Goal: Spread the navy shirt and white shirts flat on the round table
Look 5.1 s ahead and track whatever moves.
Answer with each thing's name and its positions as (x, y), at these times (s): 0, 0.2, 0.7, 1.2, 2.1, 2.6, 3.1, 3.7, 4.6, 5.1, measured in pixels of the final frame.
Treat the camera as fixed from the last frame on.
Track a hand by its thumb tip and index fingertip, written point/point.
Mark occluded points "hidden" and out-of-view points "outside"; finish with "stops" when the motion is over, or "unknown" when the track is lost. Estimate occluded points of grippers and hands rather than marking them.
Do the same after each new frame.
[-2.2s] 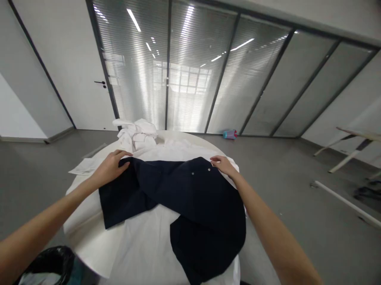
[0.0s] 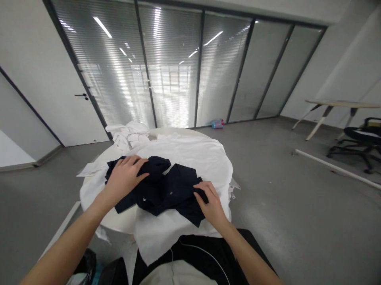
navy short-sleeved shirt: (160, 190) (159, 196) (162, 192) (166, 195) (152, 147) (163, 147) (174, 147) (175, 183) (172, 163) (174, 177)
left hand: (149, 171)/(148, 164) (171, 173)/(181, 170) (140, 165)/(145, 168) (178, 175)/(177, 174) (115, 93)/(111, 100) unknown
right hand: (198, 192)/(193, 188) (202, 199)/(195, 196) (208, 193)/(207, 181) (212, 182)/(210, 179) (182, 81)/(180, 82) unknown

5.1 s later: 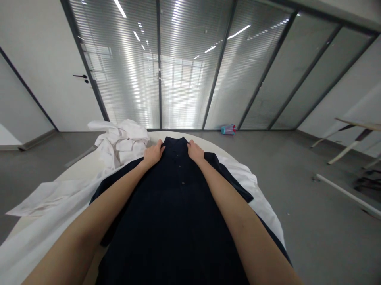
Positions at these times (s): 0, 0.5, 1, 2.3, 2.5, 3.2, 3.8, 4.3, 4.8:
navy short-sleeved shirt: (176, 218) (181, 217) (181, 231) (181, 250) (181, 245) stops
left hand: (165, 148)/(162, 146) (165, 150)/(163, 146) (197, 168)/(194, 160) (105, 189)/(101, 177) (101, 190)/(99, 180) (156, 203)/(155, 183) (159, 198)/(156, 181) (163, 203)/(162, 184) outside/(170, 259)
right hand: (188, 145)/(189, 145) (199, 152)/(201, 146) (247, 174)/(242, 167) (165, 186)/(165, 181) (166, 186)/(165, 181) (205, 176)/(207, 166) (203, 174)/(205, 166) (202, 177)/(205, 168) (203, 235)/(199, 207)

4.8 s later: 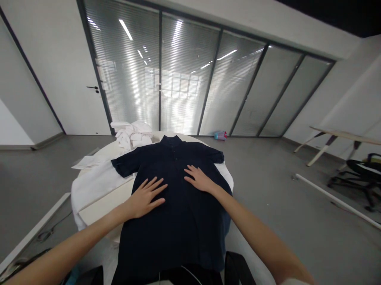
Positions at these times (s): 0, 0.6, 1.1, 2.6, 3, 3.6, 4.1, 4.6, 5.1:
navy short-sleeved shirt: (174, 202) (174, 202) (173, 195) (177, 202) (177, 204) (179, 217) stops
white long-sleeved shirt: (131, 136) (131, 136) (131, 136) (131, 136) (131, 136) (131, 136) (137, 138) (132, 124) (164, 164)
left hand: (163, 199)/(167, 184) (146, 218)/(150, 211) (133, 269)/(128, 254) (140, 248)/(137, 235) (134, 258)/(134, 241) (134, 139)/(132, 133) (143, 130)/(145, 125) (135, 98)/(136, 91) (170, 207)/(179, 196)
right hand: (185, 177)/(185, 169) (214, 178)/(211, 176) (228, 227)/(224, 214) (235, 216)/(235, 213) (235, 217)/(236, 213) (178, 167)/(175, 159) (177, 170)/(173, 165) (177, 168)/(174, 164) (191, 161)/(188, 161)

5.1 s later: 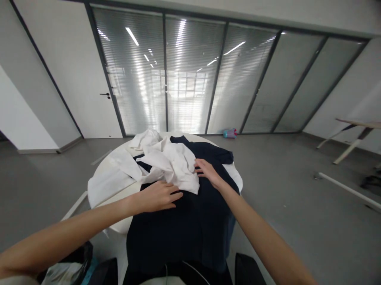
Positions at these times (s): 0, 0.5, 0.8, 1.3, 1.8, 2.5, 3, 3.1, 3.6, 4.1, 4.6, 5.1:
white long-sleeved shirt: (170, 164) (171, 159) (173, 169) (171, 171) (169, 172) (155, 176) (123, 185) (124, 185) (123, 167) (148, 202) (151, 200) (146, 206)
left hand: (175, 206)/(184, 196) (146, 168)/(151, 167) (144, 212)/(155, 193) unknown
right hand: (195, 160)/(193, 161) (201, 152)/(200, 155) (205, 169)/(203, 170) (204, 177)/(203, 177) (195, 179)/(191, 178) (188, 190)/(183, 177) (148, 186)/(138, 176) (147, 184)/(138, 178) (172, 142)/(166, 139) (211, 192)/(206, 189) (214, 193)/(206, 185) (191, 235)/(179, 218)

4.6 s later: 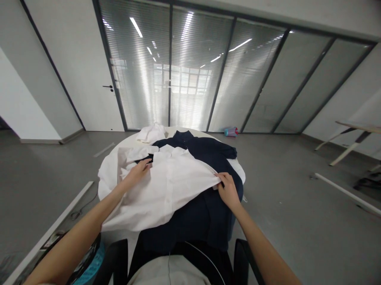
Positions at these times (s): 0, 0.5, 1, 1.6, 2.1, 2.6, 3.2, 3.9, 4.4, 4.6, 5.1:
white long-sleeved shirt: (161, 188) (158, 193) (162, 193) (162, 182) (161, 195) (157, 184) (168, 136) (163, 159) (171, 107) (189, 75) (199, 128)
left hand: (151, 165)/(153, 161) (155, 167)/(154, 168) (157, 168)/(157, 167) (126, 146)/(122, 147) (143, 162)/(141, 164) (129, 155)/(129, 153) (136, 105)/(127, 101) (132, 112)/(128, 115) (133, 59)/(117, 32) (146, 39)/outside (149, 43)/(132, 26)
right hand: (220, 183)/(213, 176) (204, 215)/(193, 201) (199, 181)/(194, 178) (248, 168)/(245, 167) (186, 154)/(187, 152) (177, 138)/(179, 141) (224, 64)/(223, 67) (210, 111)/(218, 107) (247, 34)/(240, 31) outside (267, 3)/outside

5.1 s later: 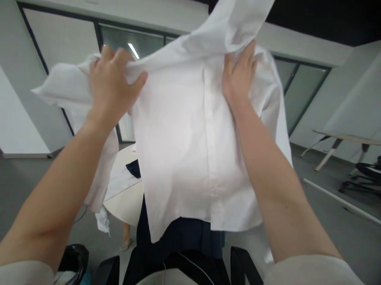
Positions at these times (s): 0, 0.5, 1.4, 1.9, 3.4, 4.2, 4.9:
white long-sleeved shirt: (188, 139) (179, 194) (175, 187) (184, 186) (185, 194) stops
left hand: (146, 78)/(133, 66) (158, 155)/(153, 154) (170, 147)/(168, 146) (180, 146)/(181, 145) (195, 156)/(193, 149) stops
right hand: (228, 54)/(239, 38) (188, 147)/(189, 147) (188, 146)/(191, 146) (218, 153)/(219, 154) (259, 149)/(262, 152) (209, 149)/(211, 148) (219, 155)/(221, 158)

